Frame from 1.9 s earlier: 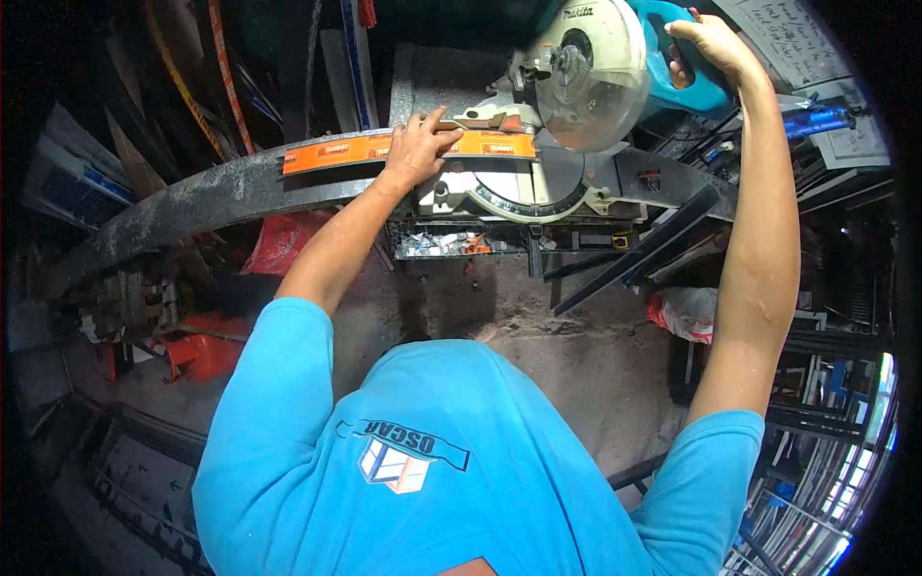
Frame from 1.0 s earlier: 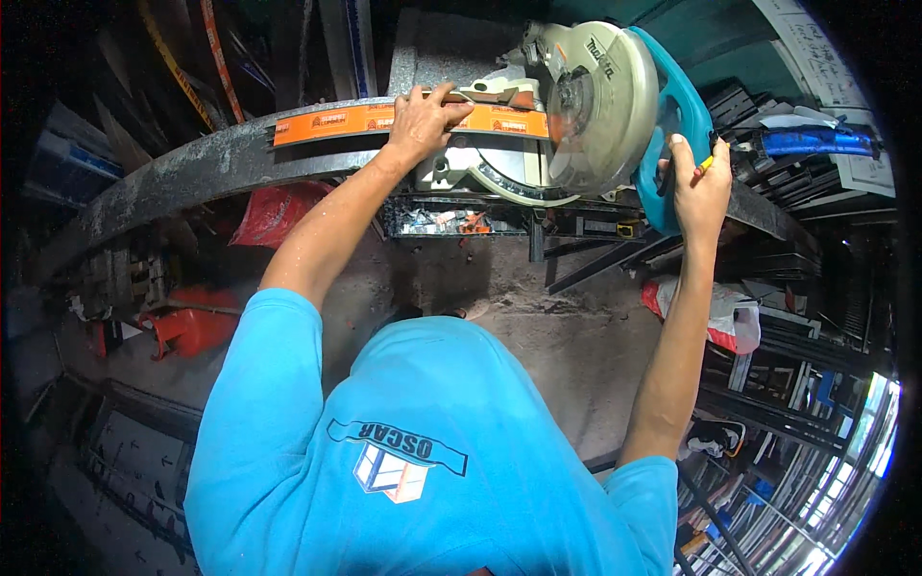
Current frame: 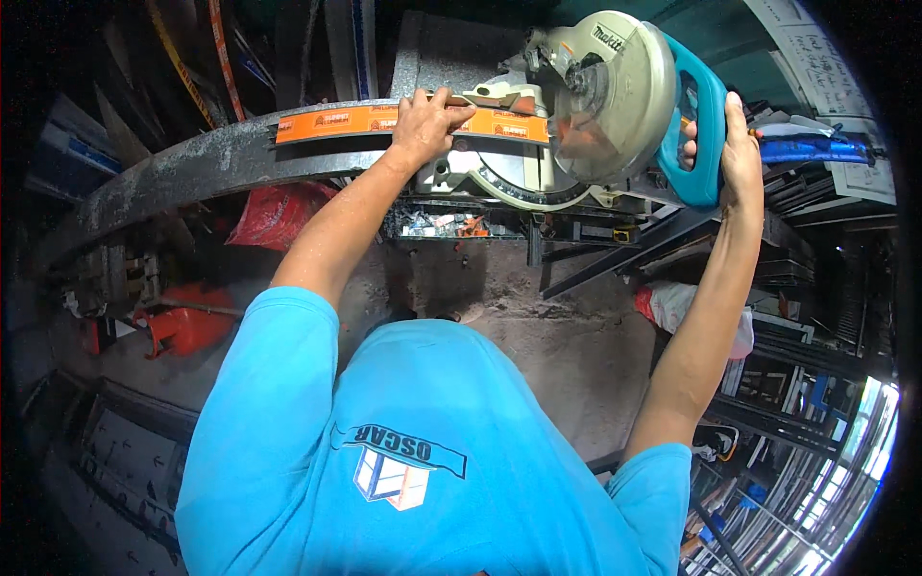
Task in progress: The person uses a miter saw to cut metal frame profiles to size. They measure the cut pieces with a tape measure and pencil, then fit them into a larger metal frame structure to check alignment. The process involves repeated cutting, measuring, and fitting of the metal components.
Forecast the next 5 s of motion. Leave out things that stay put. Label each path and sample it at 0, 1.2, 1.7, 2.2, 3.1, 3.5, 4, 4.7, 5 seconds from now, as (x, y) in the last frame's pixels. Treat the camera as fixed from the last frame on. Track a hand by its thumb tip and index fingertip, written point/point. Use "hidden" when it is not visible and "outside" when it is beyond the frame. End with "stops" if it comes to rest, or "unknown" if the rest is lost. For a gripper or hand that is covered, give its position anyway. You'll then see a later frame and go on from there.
dark metal profile with orange film: (413, 121) (413, 121) (413, 121) (414, 120) (415, 120) (416, 119) (404, 123) (322, 125) (345, 145)
Makita miter saw head with teal handle: (628, 104) (618, 120) (617, 121) (617, 123) (613, 123) (617, 124) (625, 109) (619, 108) (626, 100)
yellow pencil: (753, 137) (725, 177) (724, 181) (721, 184) (717, 186) (714, 188) (739, 143) (725, 132) (739, 99)
left hand: (446, 127)/(472, 110) (443, 126)/(471, 108) (443, 127)/(471, 109) (448, 128)/(472, 109) (448, 130)/(470, 110) (446, 127)/(471, 111) (434, 131)/(459, 109) (328, 117)/(320, 97) (267, 95)/(297, 98)
right hand: (733, 94)/(693, 125) (712, 134)/(676, 150) (712, 138)/(674, 151) (710, 140)/(674, 154) (709, 145)/(670, 160) (707, 146)/(670, 162) (727, 103)/(684, 126) (717, 99)/(679, 119) (728, 72)/(691, 95)

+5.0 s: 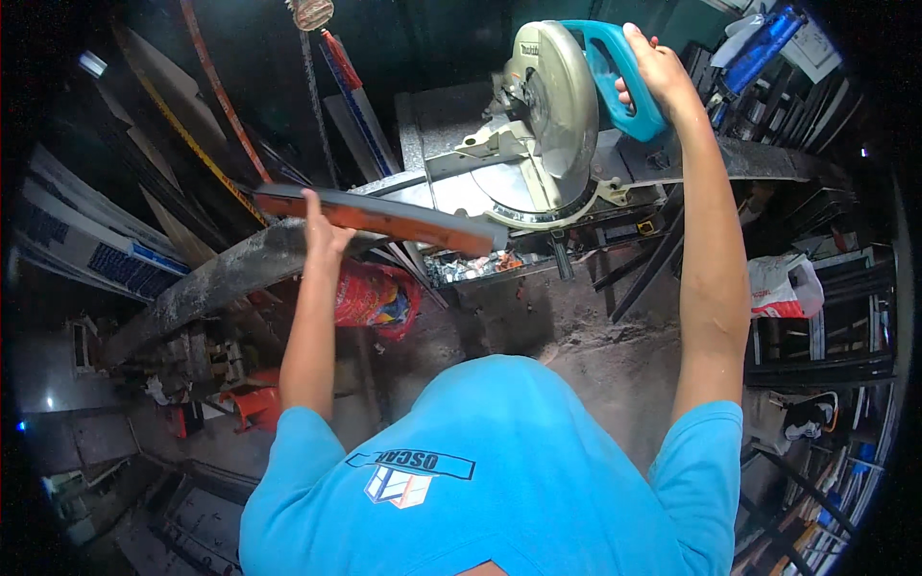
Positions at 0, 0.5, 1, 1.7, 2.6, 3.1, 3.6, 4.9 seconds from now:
dark metal profile with orange film: (380, 217) (420, 195) (424, 189) (430, 185) stops
Makita miter saw head with teal handle: (571, 98) (576, 90) (578, 88) (574, 99) (572, 118) stops
yellow pencil: (654, 42) (656, 29) (667, 32) (676, 49) (680, 107) (682, 107) (682, 111) (683, 125)
left hand: (305, 190)/(331, 188) (373, 200)/(379, 197) (454, 201)/(460, 167) (454, 182)/(470, 161) stops
right hand: (627, 24)/(621, 65) (628, 13)/(622, 52) (629, 14)/(620, 51) (638, 36)/(632, 80) (648, 78)/(632, 123) (648, 78)/(632, 121) (650, 81)/(632, 124) (652, 93)/(634, 129)

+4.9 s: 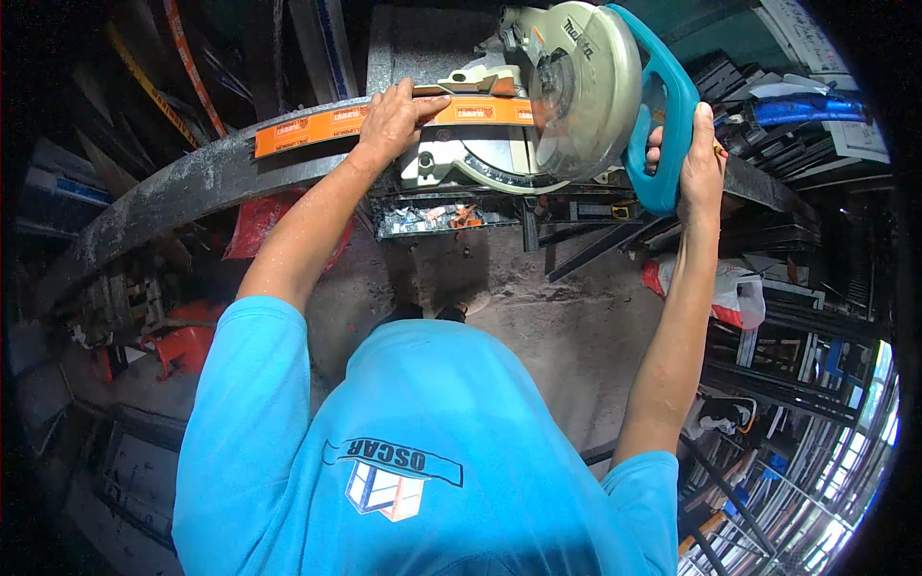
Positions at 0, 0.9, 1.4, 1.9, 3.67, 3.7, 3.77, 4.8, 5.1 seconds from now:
dark metal profile with orange film: (396, 117) (390, 119) (353, 194) (415, 239) (656, 470) (660, 471) (668, 472) (679, 546) (686, 567)
Makita miter saw head with teal handle: (601, 98) (605, 95) (613, 82) (613, 82) hidden hidden hidden hidden hidden
yellow pencil: (722, 151) (726, 135) (745, 138) (532, 223) (636, 502) (638, 501) (644, 500) (639, 566) outside
left hand: (422, 117)/(448, 99) (418, 114)/(443, 100) (339, 203)/(351, 174) (372, 255)/(390, 224) (664, 454)/(664, 458) (669, 459)/(669, 462) (674, 462)/(674, 466) (702, 541)/(697, 540) (712, 549)/(705, 553)
right hand: (703, 106)/(664, 129) (705, 91)/(667, 117) (715, 102)/(726, 97) (495, 232)/(507, 206) (645, 491)/(645, 487) (647, 492)/(647, 488) (652, 495)/(650, 490) (643, 553)/(645, 565) outside

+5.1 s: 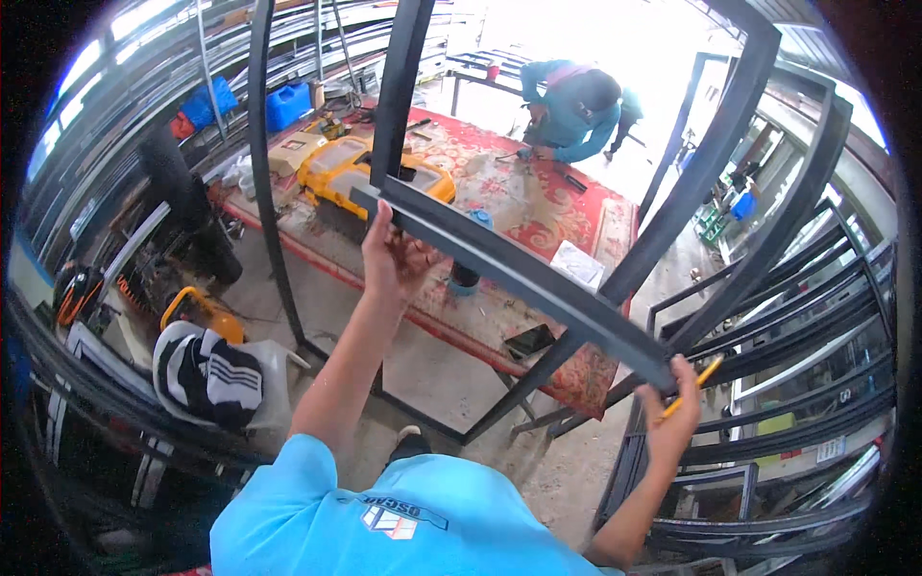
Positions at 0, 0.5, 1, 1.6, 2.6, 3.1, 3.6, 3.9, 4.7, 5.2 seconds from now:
dark metal profile with orange film: (521, 276) (551, 43) (553, 21) (583, 30) (594, 31) (597, 10) (587, 26) (588, 27) (576, 47) (582, 50)
yellow pencil: (690, 389) (772, 212) (761, 151) (741, 163) hidden hidden hidden hidden hidden hidden
left hand: (382, 199)/(415, 207) (370, 21)/(409, 13) outside outside outside outside outside outside (402, 6)/(441, 6) (397, 2)/outside
right hand: (640, 386)/(682, 358) (751, 171)/(766, 165) (729, 108)/(770, 128) (719, 142)/(723, 132) (728, 126)/(726, 120) (733, 133)/(724, 123) (742, 136)/(730, 124) (746, 140)/(732, 128) (730, 137)/(723, 135) (726, 132)/(725, 127)

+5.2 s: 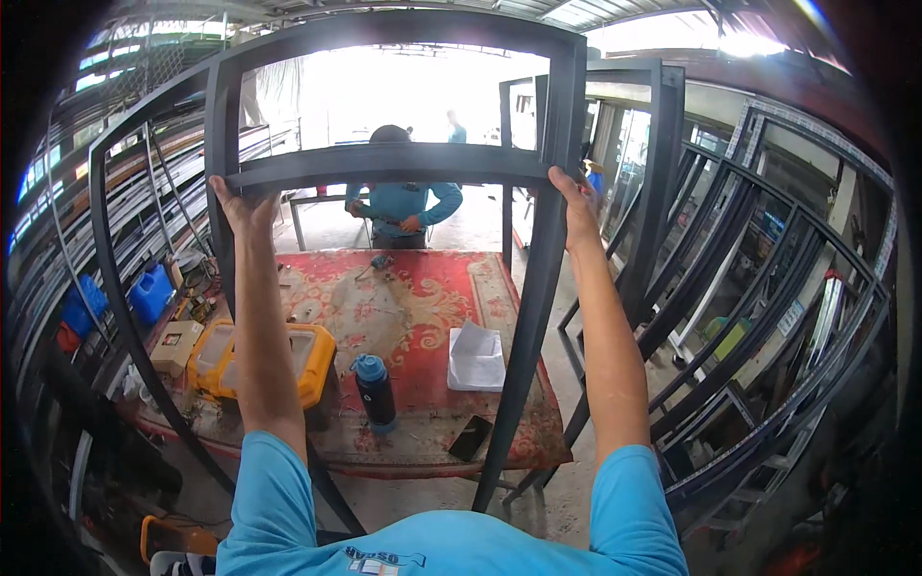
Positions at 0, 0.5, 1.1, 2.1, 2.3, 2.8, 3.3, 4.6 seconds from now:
right hand: (554, 172)/(551, 164) (550, 170)/(541, 167) (551, 172)/(546, 167) (542, 173)/(538, 166) (547, 174)/(544, 168) (543, 175)/(538, 165) (541, 180)/(538, 167) (569, 183)/(559, 180)

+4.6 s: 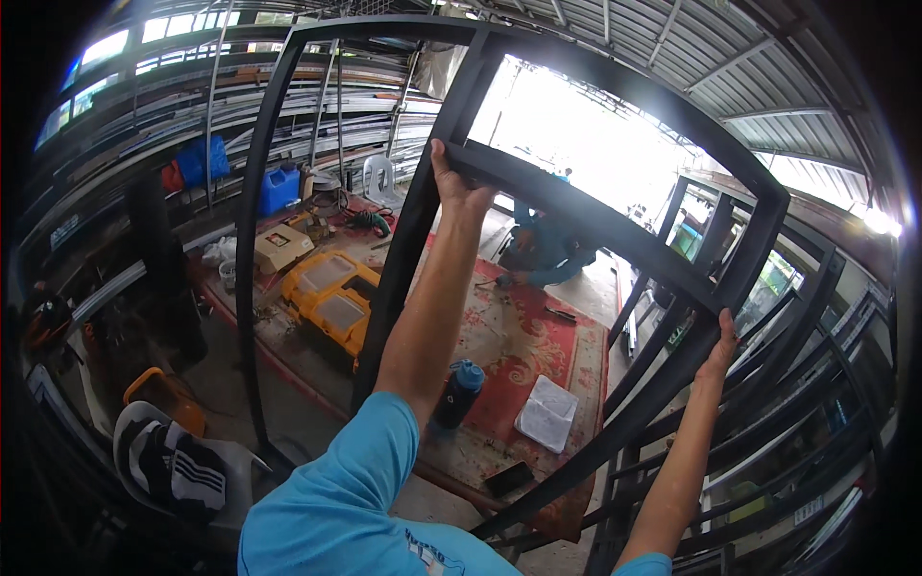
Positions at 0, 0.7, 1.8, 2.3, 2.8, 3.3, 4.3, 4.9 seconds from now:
left hand: (432, 139)/(467, 133) (425, 146)/(468, 147) (413, 127)/(440, 121) (421, 125)/(446, 119) (413, 129)/(439, 121) (411, 134)/(438, 125) (431, 130)/(437, 134) (448, 146)/(473, 159)
right hand: (725, 309)/(716, 301) (723, 310)/(716, 306) (713, 298)/(708, 289) (714, 300)/(707, 289) (712, 304)/(707, 293) (711, 304)/(710, 290) (723, 311)/(714, 299) (740, 328)/(726, 314)

